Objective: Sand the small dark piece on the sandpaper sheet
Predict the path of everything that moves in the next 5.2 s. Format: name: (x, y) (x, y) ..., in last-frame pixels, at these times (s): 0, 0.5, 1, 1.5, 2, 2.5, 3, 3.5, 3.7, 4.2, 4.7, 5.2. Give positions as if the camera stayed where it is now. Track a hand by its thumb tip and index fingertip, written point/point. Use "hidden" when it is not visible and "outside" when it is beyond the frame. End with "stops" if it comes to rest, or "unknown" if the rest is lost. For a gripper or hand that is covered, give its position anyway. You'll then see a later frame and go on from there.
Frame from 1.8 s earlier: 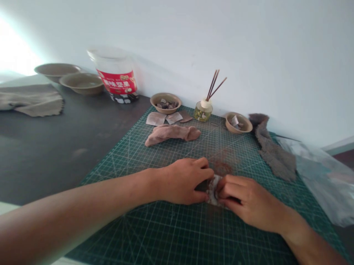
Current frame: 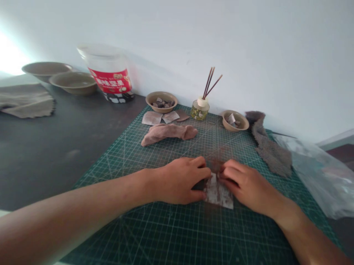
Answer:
small dark piece: (219, 177) (221, 194) (214, 183) (225, 197) (221, 171) (235, 162) (231, 159) (231, 157) hidden hidden hidden hidden
left hand: (205, 197)/(207, 182) (205, 198)/(206, 183) (204, 197)/(207, 182) (204, 198)/(206, 183) (205, 198)/(208, 182) (204, 202)/(204, 188) (216, 198)/(217, 175) (215, 180)/(217, 175) (217, 177)/(215, 169) (204, 165)/(198, 155) (203, 161)/(196, 154) (202, 161)/(195, 154)
right hand: (224, 185)/(225, 191) (222, 193)/(224, 199) (223, 192)/(226, 199) (223, 194)/(227, 201) (223, 183)/(227, 189) (241, 164)/(239, 166) (233, 162)/(232, 161) (232, 158)/(230, 157) (238, 158)/(238, 152) (256, 161)/(259, 155) (249, 159)/(252, 154) (244, 160)/(248, 155)

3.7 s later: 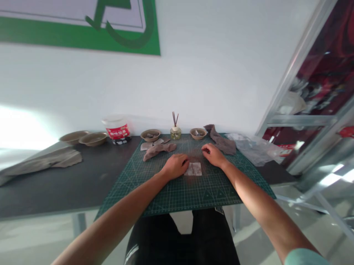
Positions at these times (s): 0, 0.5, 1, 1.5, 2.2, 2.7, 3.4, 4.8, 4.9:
left hand: (191, 165)/(189, 162) (183, 163)/(179, 159) (182, 161)/(178, 159) (182, 162)/(177, 159) (183, 163)/(179, 160) (185, 162)/(180, 160) (187, 167)/(183, 164) (189, 165)/(188, 170) (190, 166)/(188, 170)
right hand: (200, 151)/(201, 149) (213, 151)/(214, 147) (210, 152)/(211, 148) (208, 153)/(210, 150) (208, 154)/(210, 150) (208, 154)/(210, 150) (207, 157)/(209, 153) (211, 161)/(209, 159) (211, 161)/(208, 159)

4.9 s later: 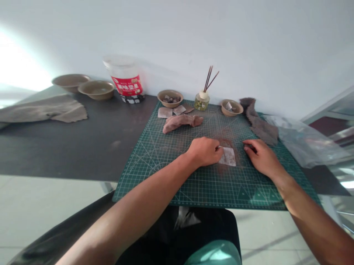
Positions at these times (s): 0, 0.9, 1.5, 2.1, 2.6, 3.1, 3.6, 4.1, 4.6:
small dark piece: hidden hidden (230, 154) (218, 150) (220, 145) (215, 147) (218, 152) (218, 143) (216, 157)
left hand: (221, 150)/(216, 153) (218, 142)/(217, 148) (217, 160)/(223, 151) (213, 157)/(217, 146) (212, 158)/(216, 145) stops
right hand: (245, 148)/(241, 144) (248, 149)/(244, 144) (234, 158)/(229, 152) (221, 152)/(223, 155) (221, 151)/(224, 153) (220, 151)/(220, 154) (220, 152)/(221, 154) (221, 149)/(222, 152) (220, 151)/(222, 156)

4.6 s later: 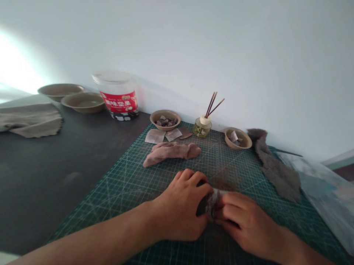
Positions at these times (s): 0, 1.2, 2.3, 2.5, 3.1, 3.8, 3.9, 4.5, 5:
small dark piece: (213, 213) (221, 195) (221, 188) (213, 205) (212, 215) (222, 188) (218, 212) (217, 217) (227, 175)
left hand: (207, 218)/(212, 196) (208, 218)/(213, 194) (209, 218)/(214, 194) (208, 218)/(214, 194) (209, 219)/(214, 194) (209, 218)/(214, 194) (209, 218)/(214, 194) (209, 218)/(214, 194) (215, 203)/(213, 188)
right hand: (220, 205)/(223, 213) (222, 201)/(224, 209) (226, 200)/(226, 208) (223, 204)/(224, 212) (223, 210)/(225, 218) (224, 200)/(228, 209) (223, 205)/(228, 215) (223, 209)/(229, 219) (229, 179)/(227, 178)

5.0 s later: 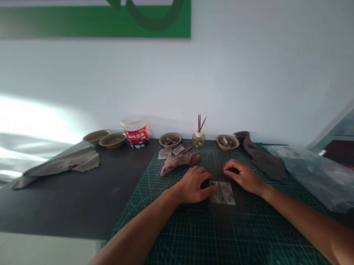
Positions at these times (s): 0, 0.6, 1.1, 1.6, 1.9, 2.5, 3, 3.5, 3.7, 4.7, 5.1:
small dark piece: (223, 171) hidden hidden hidden hidden hidden hidden hidden hidden (220, 193) (217, 193)
left hand: (216, 190)/(215, 182) (217, 188)/(212, 179) (201, 182)/(197, 175) (200, 183)/(196, 177) unknown
right hand: (225, 173)/(224, 173) (226, 174)/(226, 173) (230, 173)/(229, 169) (233, 169)/(230, 165) (231, 172)/(229, 168) (231, 174)/(229, 171) (230, 174)/(229, 171) (230, 175)/(229, 172) (229, 179)/(230, 177) (222, 193)/(223, 196) (220, 192)/(224, 196)

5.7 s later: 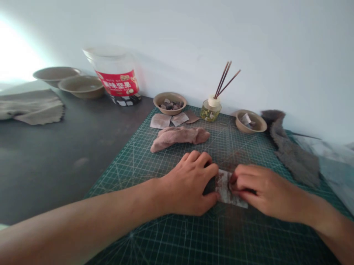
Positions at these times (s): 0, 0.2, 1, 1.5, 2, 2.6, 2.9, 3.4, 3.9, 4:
small dark piece: (231, 185) (222, 183) (228, 192) (229, 172) (223, 184) (222, 183) (224, 186) (231, 192) (233, 173) (224, 196)
right hand: (233, 191)/(236, 199) (232, 188)/(235, 196) (232, 186)/(238, 195) (232, 183)/(234, 190) (233, 185)/(236, 193) (232, 184)/(237, 193) (234, 184)/(237, 192) (234, 187)/(239, 196) (234, 186)/(238, 195) (233, 190)/(238, 199)

